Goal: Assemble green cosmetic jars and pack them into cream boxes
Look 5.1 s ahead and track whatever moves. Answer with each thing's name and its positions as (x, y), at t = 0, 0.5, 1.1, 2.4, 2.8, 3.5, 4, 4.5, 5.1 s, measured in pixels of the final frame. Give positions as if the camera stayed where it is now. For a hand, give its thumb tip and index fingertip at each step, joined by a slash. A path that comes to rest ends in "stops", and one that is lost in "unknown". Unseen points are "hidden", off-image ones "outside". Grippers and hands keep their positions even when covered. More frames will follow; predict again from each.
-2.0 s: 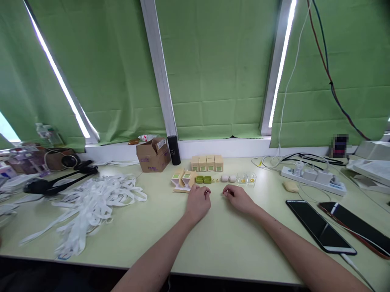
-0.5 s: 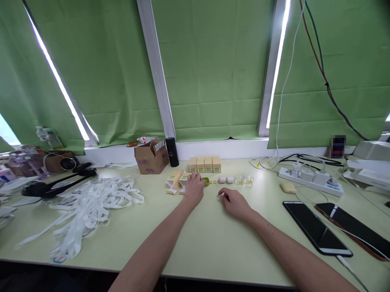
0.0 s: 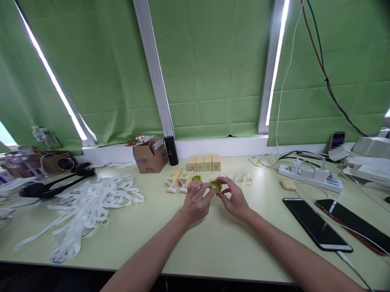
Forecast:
green square jar lid: (216, 187) (212, 187) (211, 189) (203, 180) (203, 181) (202, 180) (203, 181) (205, 182) (210, 188)
small gold ring fitting: (214, 180) (214, 180) (214, 180) (214, 180) (213, 181) hidden hidden (222, 190) (219, 187)
left hand: (208, 194)/(215, 192) (209, 191)/(209, 182) (203, 186)/(206, 193) (203, 187)/(201, 175) (203, 188)/(202, 175) (203, 187)/(200, 175) (204, 187)/(201, 175) (206, 189)/(203, 178) (211, 194)/(207, 182)
right hand: (219, 193)/(216, 180) (219, 192)/(216, 180) (215, 196)/(213, 184) (224, 188)/(217, 187) (220, 187)/(214, 186) (225, 202)/(221, 203) (223, 191)/(221, 193) (223, 184)/(224, 186) (220, 188)/(217, 186)

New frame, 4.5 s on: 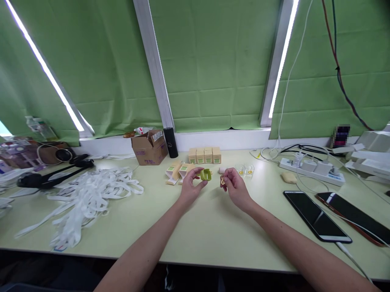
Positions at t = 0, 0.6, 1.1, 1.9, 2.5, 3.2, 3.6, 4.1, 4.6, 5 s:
green square jar lid: (205, 174) (210, 180) (212, 183) (214, 185) (214, 186) (214, 182) (216, 181) (215, 184) stops
left hand: (207, 181)/(203, 170) (211, 186)/(208, 174) (213, 190)/(212, 178) (217, 193)/(216, 179) (217, 195)/(217, 180) (215, 189)/(212, 175) (208, 182)/(209, 181) (210, 183)/(211, 185) stops
right hand: (224, 176)/(225, 178) (221, 180)/(218, 178) (220, 184)/(214, 182) (221, 185)/(217, 186) (221, 185)/(217, 189) (220, 188)/(214, 175) (220, 186)/(218, 176) (218, 188)/(217, 180) stops

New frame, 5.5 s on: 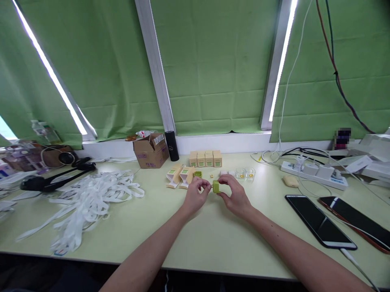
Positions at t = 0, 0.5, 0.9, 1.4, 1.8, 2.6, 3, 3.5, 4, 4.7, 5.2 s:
left hand: (210, 186)/(210, 188) (209, 185)/(208, 187) (200, 180)/(199, 179) (213, 192)/(214, 180) (213, 191)/(214, 180) (213, 190)/(214, 179) (213, 189)/(214, 179) (213, 189)/(213, 179) (210, 184)/(211, 190) (211, 192)/(216, 178) (212, 188)/(211, 176)

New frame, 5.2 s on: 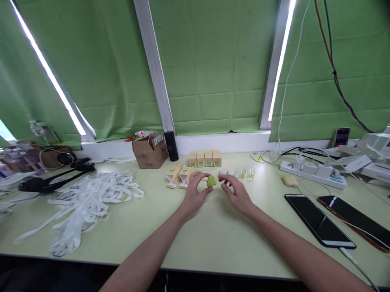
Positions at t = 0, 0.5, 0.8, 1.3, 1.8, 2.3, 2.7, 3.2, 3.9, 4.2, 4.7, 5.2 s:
green square jar lid: (211, 182) (205, 177) (204, 177) (203, 177) (206, 179) (208, 182) (209, 183) (211, 185) (214, 184) (211, 180) (211, 185) (210, 186)
white inner cap: (231, 173) (230, 174) (229, 174) (222, 171) (218, 183) (219, 181) (216, 183) (217, 186) (218, 184) (215, 183) (215, 186) (213, 187)
left hand: (212, 188)/(210, 176) (204, 181)/(203, 173) (202, 181)/(203, 173) (201, 179)/(203, 174) (203, 179)/(205, 174) (206, 179)/(206, 177) (210, 182)/(208, 179) (213, 185)/(208, 181) (216, 191)/(213, 176) (213, 186)/(212, 175) (216, 186)/(219, 180) (216, 186)/(217, 180)
right hand: (223, 184)/(218, 179) (236, 176)/(231, 170) (234, 177)/(231, 174) (224, 173)/(221, 172) (219, 186)/(218, 180) (219, 183)/(219, 176) (216, 183)/(214, 179) (215, 184)/(212, 182) (218, 182)/(217, 181) (216, 184)/(216, 184) (218, 189)/(212, 182) (220, 190)/(210, 181)

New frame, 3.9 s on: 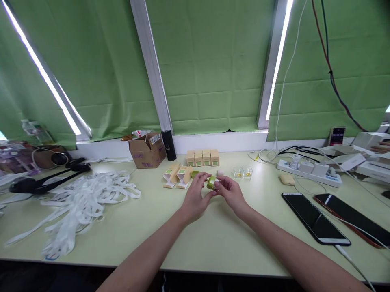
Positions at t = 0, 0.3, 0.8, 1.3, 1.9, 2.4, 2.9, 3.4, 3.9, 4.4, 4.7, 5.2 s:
left hand: (214, 191)/(211, 176) (211, 186)/(209, 174) (214, 186)/(217, 180) (214, 185)/(214, 179) (213, 186)/(210, 180) (216, 188)/(212, 175) (216, 186)/(214, 178) (215, 187)/(214, 178) (213, 183)/(211, 176) (204, 178)/(208, 184) (206, 180)/(216, 187) (211, 185)/(219, 186)
right hand: (215, 181)/(215, 180) (214, 183)/(214, 183) (216, 189)/(210, 182) (217, 190)/(208, 181) (217, 190)/(207, 180) (217, 189)/(208, 179) (215, 189)/(208, 180) (215, 189)/(207, 179) (214, 190)/(212, 174) (214, 192)/(211, 180) (215, 192)/(212, 182) (218, 189)/(216, 176)

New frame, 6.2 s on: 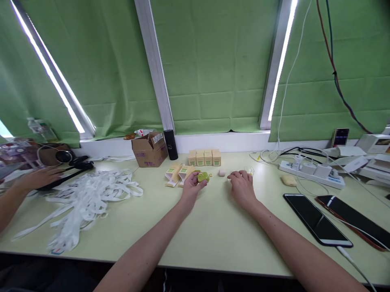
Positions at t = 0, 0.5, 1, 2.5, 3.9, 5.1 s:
green square jar lid: (203, 178) (200, 176) (199, 176) (200, 177) (211, 182) (215, 179)
clear square jar: (228, 181) (215, 190) (215, 191) (216, 185) (212, 190) (215, 184)
left hand: (207, 180)/(201, 174) (205, 179)/(198, 174) (203, 179)/(196, 173) (195, 170)/(198, 178) (209, 179)/(206, 182) (214, 185)/(209, 177)
right hand: (235, 184)/(227, 179) (221, 194)/(214, 182) (218, 195)/(215, 184) (221, 179)/(218, 180) (213, 194)/(214, 185) (217, 184)/(217, 175)

